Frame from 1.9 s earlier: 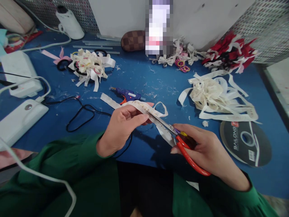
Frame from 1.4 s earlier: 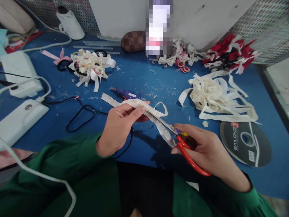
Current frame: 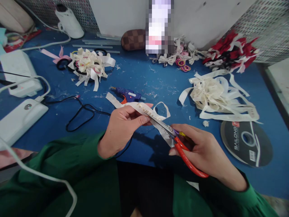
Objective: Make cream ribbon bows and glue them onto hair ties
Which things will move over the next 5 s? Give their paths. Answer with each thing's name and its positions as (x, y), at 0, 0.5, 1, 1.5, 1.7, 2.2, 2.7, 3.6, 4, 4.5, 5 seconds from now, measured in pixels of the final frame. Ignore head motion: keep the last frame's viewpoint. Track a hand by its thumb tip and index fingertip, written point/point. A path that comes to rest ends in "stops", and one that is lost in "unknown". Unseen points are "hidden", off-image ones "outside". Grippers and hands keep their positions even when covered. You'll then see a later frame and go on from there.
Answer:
left hand: (154, 116)/(153, 106) (149, 110)/(152, 109) (149, 109)/(149, 106) (152, 113)/(151, 105) (152, 113)/(151, 104) (152, 114)/(152, 105) (153, 116)/(152, 103) (149, 109)/(147, 101) (152, 112)/(150, 104) (152, 113)/(150, 104) (154, 116)/(151, 105)

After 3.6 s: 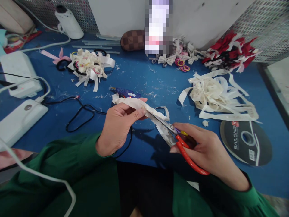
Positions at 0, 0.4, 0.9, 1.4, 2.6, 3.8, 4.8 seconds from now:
left hand: (148, 109)/(147, 101) (152, 112)/(149, 104) (151, 113)/(149, 104) (153, 116)/(151, 105) (151, 113)/(151, 104) (154, 116)/(152, 106) (151, 111)/(150, 105)

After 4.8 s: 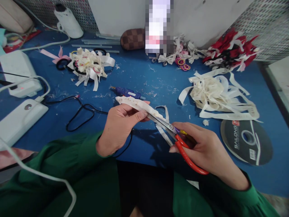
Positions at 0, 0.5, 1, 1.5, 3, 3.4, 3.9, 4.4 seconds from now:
left hand: (151, 111)/(150, 105) (151, 113)/(150, 105) (153, 116)/(152, 107) (154, 116)/(153, 106) (151, 112)/(150, 104) (153, 114)/(152, 106) (154, 116)/(152, 106) (145, 104)/(148, 105)

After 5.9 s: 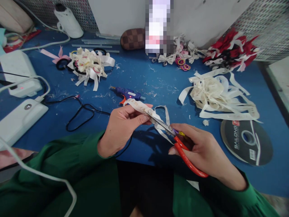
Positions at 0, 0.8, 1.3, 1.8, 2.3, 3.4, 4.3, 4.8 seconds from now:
left hand: (153, 114)/(153, 106) (146, 108)/(147, 106) (149, 110)/(148, 106) (149, 110)/(148, 106) (152, 112)/(150, 106) (149, 111)/(148, 105) (152, 113)/(150, 104) (150, 111)/(151, 104)

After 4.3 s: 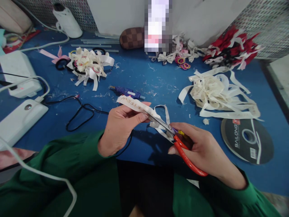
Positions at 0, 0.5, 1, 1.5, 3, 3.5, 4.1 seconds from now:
left hand: (151, 112)/(150, 104) (149, 111)/(151, 103) (147, 108)/(146, 103) (149, 109)/(147, 102) (153, 114)/(151, 104) (144, 104)/(150, 102) (150, 111)/(149, 103)

